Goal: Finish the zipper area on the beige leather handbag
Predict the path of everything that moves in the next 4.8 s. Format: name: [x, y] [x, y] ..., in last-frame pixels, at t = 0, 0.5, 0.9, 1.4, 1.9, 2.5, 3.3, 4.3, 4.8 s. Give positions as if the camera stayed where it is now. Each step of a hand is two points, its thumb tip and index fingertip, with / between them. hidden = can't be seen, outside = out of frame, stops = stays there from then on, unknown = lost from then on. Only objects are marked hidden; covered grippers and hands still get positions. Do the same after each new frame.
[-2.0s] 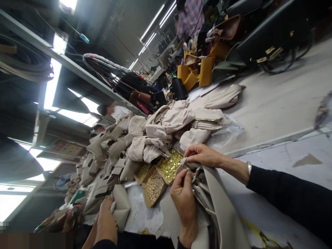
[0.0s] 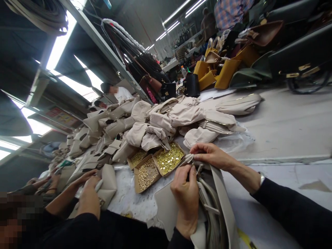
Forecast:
beige leather handbag: [206, 210] [204, 210] [201, 209] [199, 210] [195, 212] [196, 212] [204, 215] [207, 215] [198, 218]
left hand: [192, 169]/[194, 166] [192, 169]/[194, 167] [190, 168]/[192, 167] [187, 167]/[189, 165] [179, 167]/[177, 158] [188, 161]/[189, 155] [185, 165]/[189, 155] [182, 164]/[183, 152] [181, 163]/[190, 155]
right hand: [191, 159]/[191, 155] [191, 158]/[192, 154] [193, 158]/[194, 164] [188, 168]/[190, 168] [190, 163]/[191, 166] [193, 161]/[197, 164] [191, 171]/[194, 173] [191, 169]/[192, 171] [189, 166]/[189, 171]

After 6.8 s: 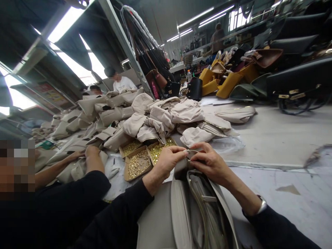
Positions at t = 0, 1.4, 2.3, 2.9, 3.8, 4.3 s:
beige leather handbag: [191, 210] [190, 202] [191, 203] [190, 202] [194, 204] [193, 204]
left hand: [190, 154]/[190, 152] [188, 154]/[186, 152] [189, 154]/[187, 152] [188, 153]/[187, 152] [191, 154]/[191, 152] [191, 163]/[190, 152]

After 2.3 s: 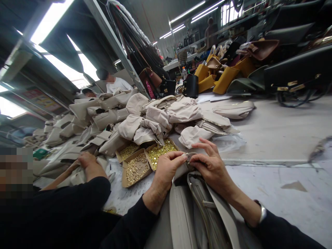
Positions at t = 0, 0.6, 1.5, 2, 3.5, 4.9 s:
left hand: [189, 157]/[187, 155] [188, 157]/[187, 155] [191, 158]/[190, 155] [192, 167]/[190, 155] [189, 171]/[185, 154] [190, 165]/[181, 159]
right hand: [194, 160]/[191, 163] [192, 162]/[190, 163] [193, 162]/[193, 164] [194, 162]/[194, 165] [189, 164]/[190, 160] [193, 165]/[193, 166]

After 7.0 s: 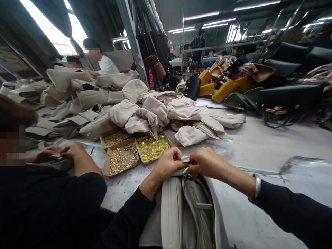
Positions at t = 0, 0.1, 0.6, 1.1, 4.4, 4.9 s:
white-handled screwdriver: hidden hidden hidden hidden [96, 147] [76, 122]
right hand: [191, 167]/[195, 172] [190, 168]/[194, 172] [191, 164]/[190, 169] [195, 169]/[185, 164] [85, 162]/[89, 162] [76, 131]/[65, 131]

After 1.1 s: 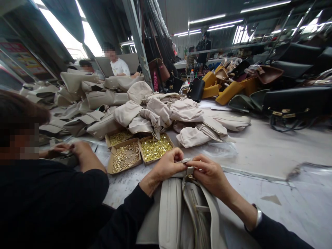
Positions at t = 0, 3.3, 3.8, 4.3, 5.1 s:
beige leather handbag: [184, 211] hidden hidden hidden [200, 242]
white-handled screwdriver: hidden [101, 146] [83, 121] [195, 155] [208, 190]
right hand: [195, 170]/[185, 165] [90, 159]/[94, 159] [83, 130]/[73, 129] [188, 160]/[183, 140] [211, 199]/[198, 180]

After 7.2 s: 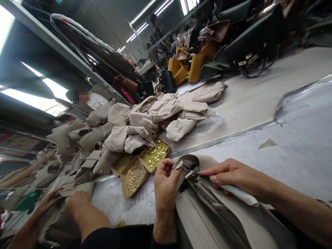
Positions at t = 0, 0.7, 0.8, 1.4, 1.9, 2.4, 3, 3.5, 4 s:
beige leather handbag: [213, 212] [211, 212] [211, 212] [209, 214] [207, 212] [206, 208] [206, 205] [207, 207] [204, 206]
white-handled screwdriver: [220, 184] [211, 185] [210, 185] [201, 184] [206, 184] [207, 179] [209, 177] [213, 179] [202, 183]
right hand: [211, 182]/[198, 176] [205, 178]/[194, 182] [205, 178]/[196, 185] [205, 180]/[191, 169] [197, 177]/[188, 171] [197, 173]/[187, 167] [200, 173]/[190, 167] [206, 174]/[193, 172] [207, 180]/[194, 171]

